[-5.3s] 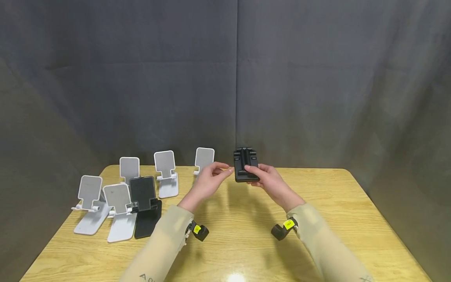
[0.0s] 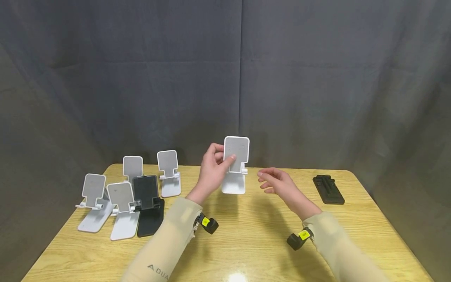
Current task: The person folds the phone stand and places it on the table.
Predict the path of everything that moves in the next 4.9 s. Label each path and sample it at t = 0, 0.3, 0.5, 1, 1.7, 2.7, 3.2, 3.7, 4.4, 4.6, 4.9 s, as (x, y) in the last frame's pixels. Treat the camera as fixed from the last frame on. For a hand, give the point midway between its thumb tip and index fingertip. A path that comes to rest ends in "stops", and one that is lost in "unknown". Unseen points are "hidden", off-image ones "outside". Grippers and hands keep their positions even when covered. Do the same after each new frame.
white phone stand: (235, 165) (240, 168) (241, 168) (244, 169) (241, 168) (238, 172) (237, 175) (238, 173) (246, 166) (242, 168) (241, 170)
left hand: (231, 153) (235, 155) (236, 156) (240, 156) (241, 156) (239, 157) (237, 158) (227, 148) (233, 160) (230, 152) (229, 154)
right hand: (258, 171) (250, 175) (246, 179) (242, 182) (241, 181) (237, 185) (237, 186) (239, 184) (244, 179) stops

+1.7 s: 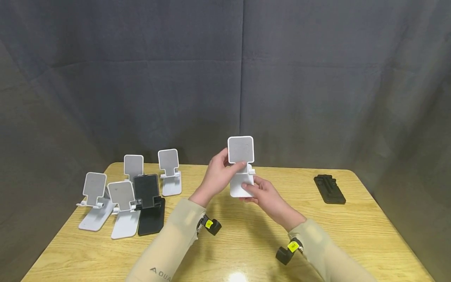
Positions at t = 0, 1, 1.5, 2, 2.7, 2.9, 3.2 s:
left hand: (242, 156) (240, 156) (238, 158) (228, 147) (234, 159) (231, 151) (230, 154)

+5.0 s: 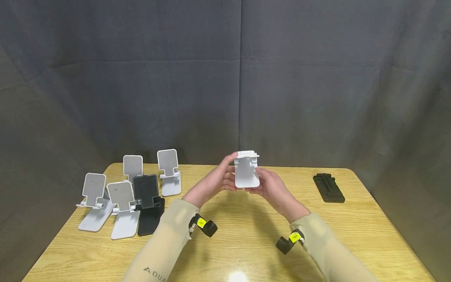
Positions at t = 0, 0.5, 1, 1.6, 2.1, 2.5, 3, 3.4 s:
white phone stand: (247, 169) (247, 170) (247, 170) (246, 168) (246, 169) (246, 169) (258, 166) (271, 165)
left hand: (239, 162) (241, 166) (242, 167) (240, 171) (239, 173) (239, 173) (233, 167) (221, 164)
right hand: (252, 168) (254, 163) (252, 165) (251, 170) (249, 172) (250, 172) (261, 170) (273, 168)

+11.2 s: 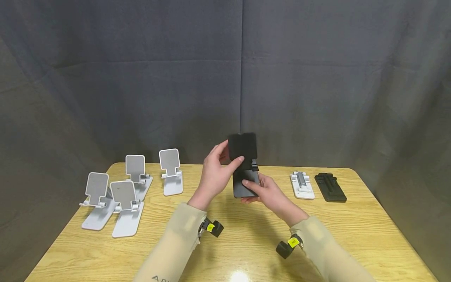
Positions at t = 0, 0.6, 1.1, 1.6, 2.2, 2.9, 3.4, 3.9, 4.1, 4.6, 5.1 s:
left hand: (238, 149) (244, 156) (243, 157) (237, 155) (237, 154) (225, 148) (227, 145) (230, 152) (236, 157) (240, 160) (238, 160)
right hand: (242, 177) (242, 178) (241, 179) (238, 183) (237, 181) (237, 183) (239, 180) (243, 175) (244, 171) (248, 165) (254, 158)

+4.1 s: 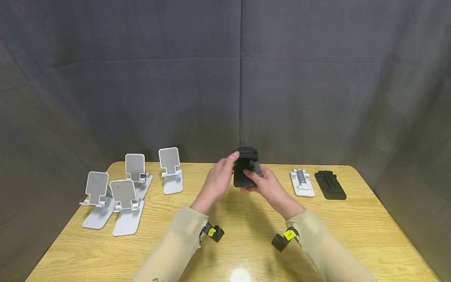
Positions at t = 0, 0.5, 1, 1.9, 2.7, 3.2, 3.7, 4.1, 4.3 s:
black phone stand: (247, 167) (248, 164) (247, 164) (247, 163) (247, 165) (248, 166) (257, 169) (266, 173) (268, 177)
left hand: (236, 155) (240, 159) (238, 159) (239, 161) (239, 166) (240, 169) (227, 164) (201, 153) (190, 149)
right hand: (244, 169) (248, 163) (254, 157) (251, 161) (251, 166) (249, 168) (257, 170) (265, 174) (266, 176)

